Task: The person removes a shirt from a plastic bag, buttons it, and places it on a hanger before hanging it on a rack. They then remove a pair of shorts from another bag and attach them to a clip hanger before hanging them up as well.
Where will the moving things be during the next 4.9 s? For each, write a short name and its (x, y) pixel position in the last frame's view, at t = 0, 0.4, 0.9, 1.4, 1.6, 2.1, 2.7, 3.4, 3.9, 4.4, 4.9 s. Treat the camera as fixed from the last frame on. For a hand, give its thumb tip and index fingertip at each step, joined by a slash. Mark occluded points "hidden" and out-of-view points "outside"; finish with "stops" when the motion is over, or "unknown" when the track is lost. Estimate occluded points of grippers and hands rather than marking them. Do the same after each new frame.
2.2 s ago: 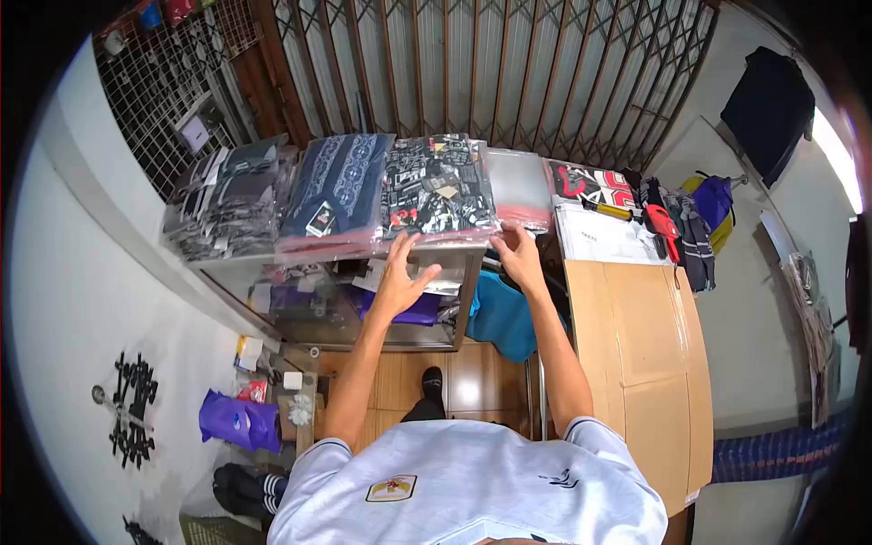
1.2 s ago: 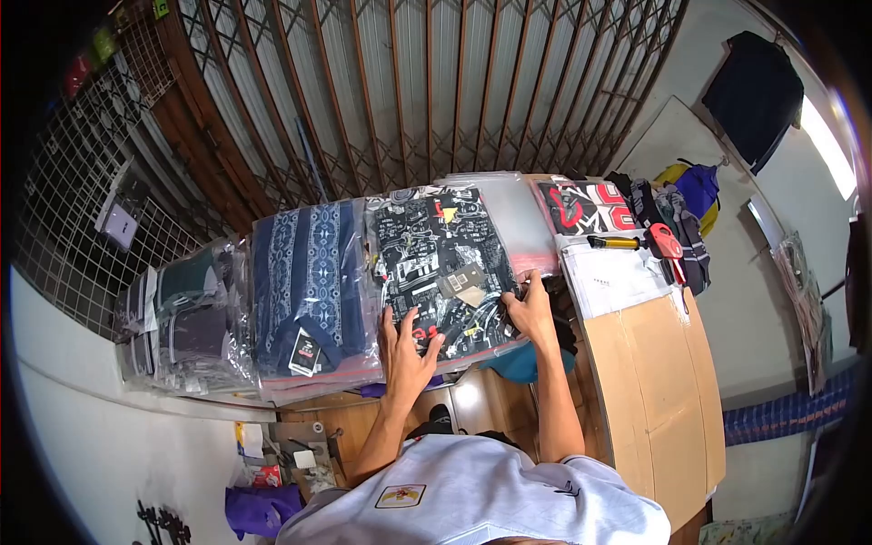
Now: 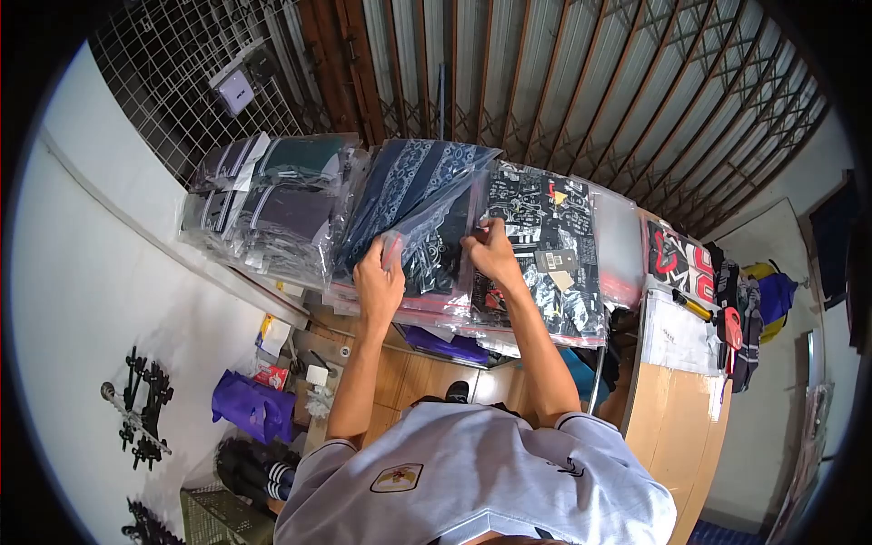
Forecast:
maroon button-up shirt: hidden hidden hidden (436, 264) (435, 262) (435, 262) (463, 256) (577, 344) (602, 543) outside outside
clear plastic shirt bag: hidden hidden hidden (436, 267) (436, 265) (435, 265) (463, 262) (584, 353) outside outside outside
blue patterned packaged shirt: (406, 202) (411, 201) (403, 197) (405, 193) (405, 193) (405, 197) (403, 203) (422, 214) stops
left hand: (396, 245)/(393, 237) (406, 252)/(399, 237) (405, 254)/(403, 232) (399, 244)/(390, 226) (400, 243)/(391, 231) (404, 249)/(398, 230) (400, 266)/(406, 235) (494, 361)/(483, 364) (567, 515)/(560, 511) outside outside
right hand: (465, 236)/(480, 224) (447, 245)/(458, 241) (458, 221)/(466, 217) (467, 238)/(468, 231) (452, 246)/(469, 234) (446, 247)/(464, 247) (472, 207)/(472, 208) (614, 367)/(624, 363) outside outside outside

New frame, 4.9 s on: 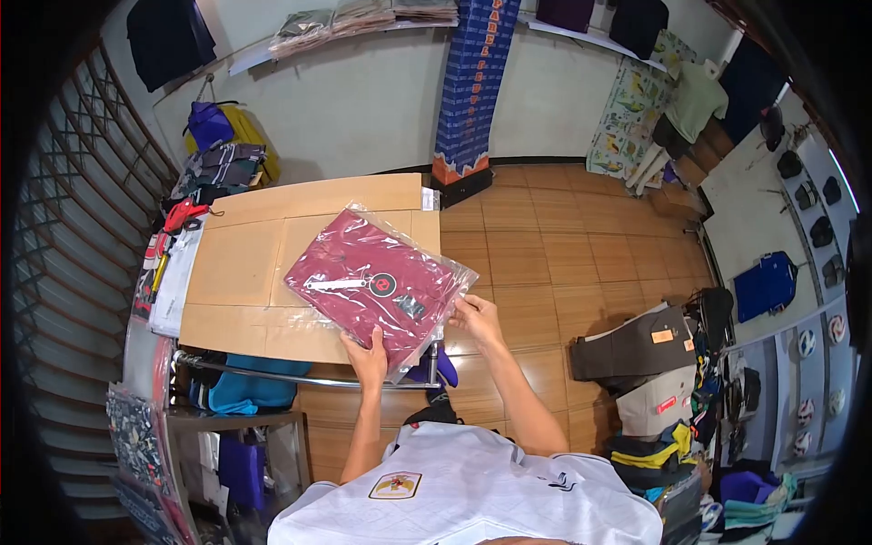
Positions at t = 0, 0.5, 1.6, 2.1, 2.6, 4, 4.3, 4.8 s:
maroon button-up shirt: (377, 283) (363, 261) (361, 241) stops
clear plastic shirt bag: (380, 286) (367, 258) (382, 225) (387, 219) (387, 214) (383, 214) (381, 208) (377, 216)
left hand: (376, 327)/(348, 323) (371, 305)/(337, 311) (428, 238)/(422, 233) (433, 216)/(429, 218) (431, 209)/(427, 212) (431, 264)/(420, 259) (400, 253)/(391, 250) (420, 231)/(405, 227)
right hand: (456, 299)/(452, 298) (437, 261)/(438, 266) (432, 227)/(431, 230) (431, 216)/(430, 222) (429, 214)/(427, 222) (431, 244)/(438, 251) stops

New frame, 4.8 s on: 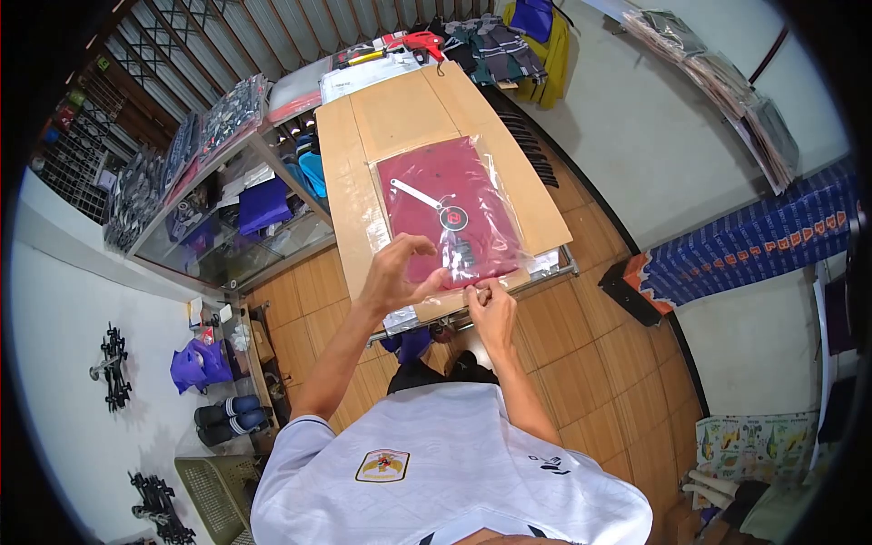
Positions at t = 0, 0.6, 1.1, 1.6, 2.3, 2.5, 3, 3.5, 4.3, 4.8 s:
maroon button-up shirt: (448, 211) (446, 206) (458, 233) (454, 229) (463, 208) stops
clear plastic shirt bag: (448, 214) (448, 211) (454, 216) (446, 202) (361, 62) (276, 75) (159, 260) (212, 274) (253, 142) (275, 91)
left hand: (441, 267)/(433, 249) (410, 172)/(384, 154) (400, 171)/(383, 163) (372, 149)/(374, 149) (288, 16)/(288, 16) (198, 54)/(205, 52) (107, 271)/(114, 270) (151, 263)/(156, 263) (204, 130)/(207, 130) (237, 68)/(242, 69)
right hand: (472, 290)/(479, 292) (467, 268)/(465, 257) (479, 306)/(480, 295) (458, 287)/(471, 259) (445, 276)/(463, 244) (433, 273)/(465, 242) (246, 265)/(262, 237) (229, 224)/(233, 226) (271, 93)/(274, 96) (286, 46)/(290, 46)

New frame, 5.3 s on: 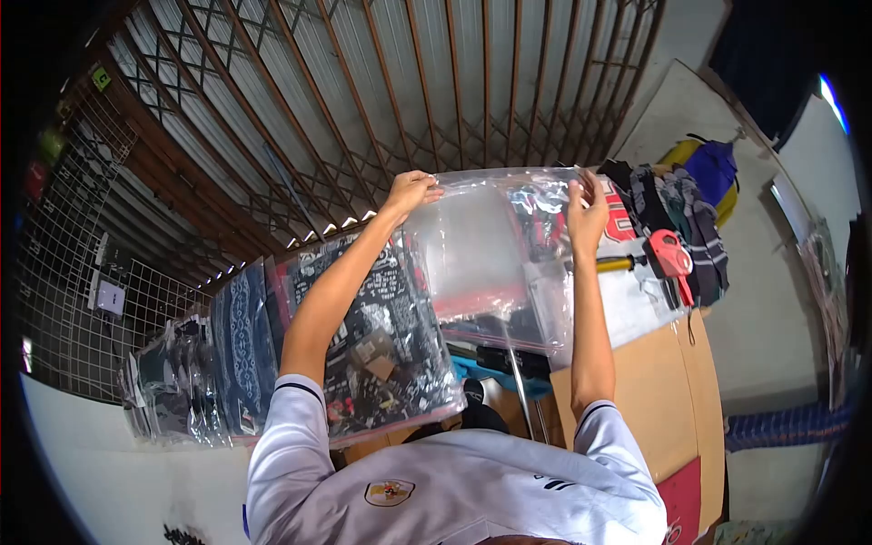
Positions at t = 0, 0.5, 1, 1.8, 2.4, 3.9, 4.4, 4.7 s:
maroon button-up shirt: (680, 501) (680, 501) (680, 501) (680, 501) (680, 501) (661, 512) (664, 516) (667, 520)
clear plastic shirt bag: (499, 252) (462, 245) (462, 244) (471, 259) stops
left hand: (433, 177)/(437, 182) (408, 180)/(411, 183) (423, 179)/(410, 175) (361, 471)/(363, 440) (414, 532)/(413, 516) outside outside outside
right hand: (572, 181)/(583, 175) (470, 269)/(477, 247) (470, 274)/(475, 251) (471, 337)/(499, 315) (483, 514)/(488, 510) outside outside (726, 514)/(726, 509)

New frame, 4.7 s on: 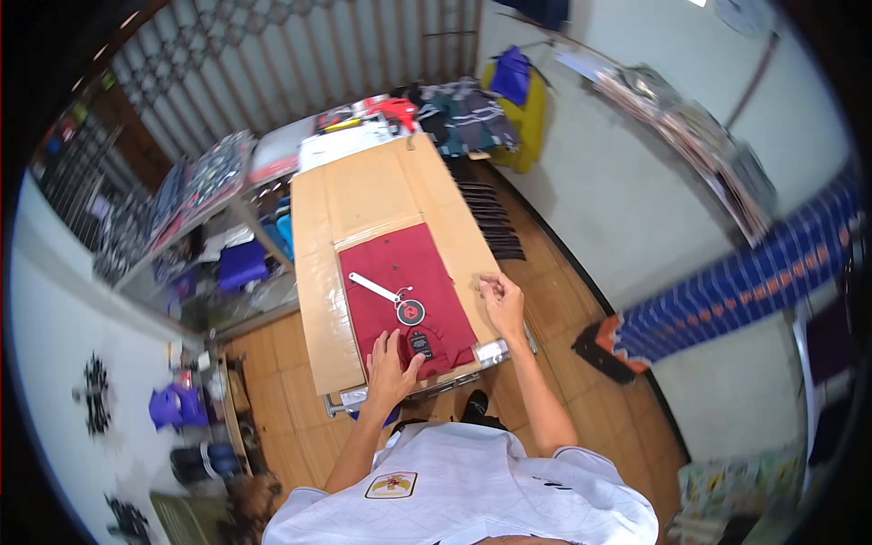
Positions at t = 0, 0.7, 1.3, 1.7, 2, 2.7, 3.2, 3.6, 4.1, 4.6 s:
maroon button-up shirt: (405, 300) (401, 301) (413, 269) (423, 279) (419, 284) (423, 285) (418, 300) (443, 330) (485, 378) (489, 428)
left hand: (422, 357)/(396, 331) (452, 359)/(440, 348) (365, 311)/(351, 300) (358, 269)/(358, 252) (357, 261)/(361, 243) (354, 252)/(349, 233) (364, 293)/(369, 286) (408, 455)/(413, 450) outside outside
right hand: (483, 283)/(481, 277) (393, 257)/(393, 249) (451, 268)/(460, 259) (431, 324)/(440, 313) (416, 315)/(425, 307) (430, 231)/(431, 219) (463, 258)/(456, 237) (561, 362)/(555, 353) (707, 472)/(709, 464) (718, 484)/(721, 468)

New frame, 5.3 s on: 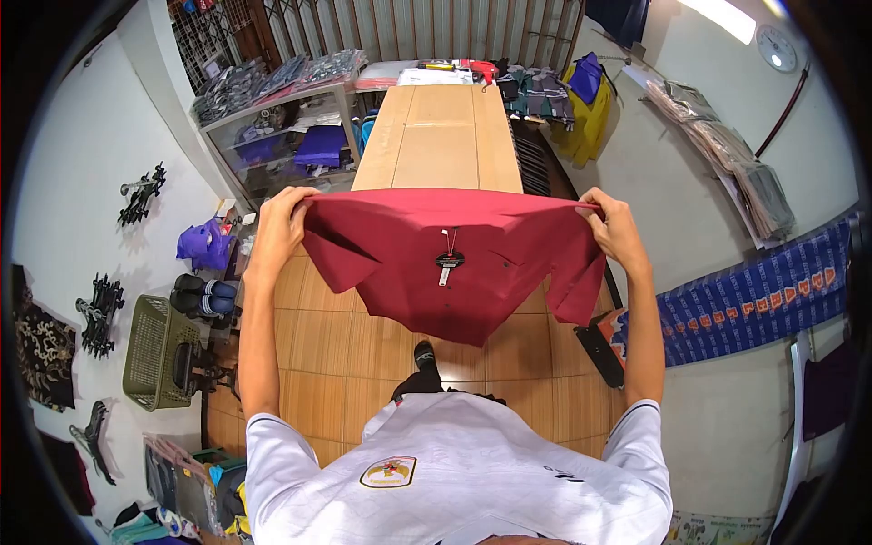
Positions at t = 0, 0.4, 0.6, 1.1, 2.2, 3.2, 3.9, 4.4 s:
maroon button-up shirt: (452, 259) (435, 182) (433, 148) (432, 175) (436, 170) stops
left hand: (307, 201)/(313, 193) (298, 131)/(305, 119) (320, 91)/(323, 83) (412, 144)/(398, 131) (434, 135)/(433, 136) (433, 137)/(433, 138) (433, 132)/(433, 132) (434, 147)/(427, 139)
right hand: (582, 207)/(587, 204) (559, 122)/(563, 124) (537, 88)/(542, 90) (465, 141)/(479, 129) (438, 139)/(440, 139) (438, 140)/(440, 141) (447, 140)/(446, 137) (440, 150)/(442, 148)

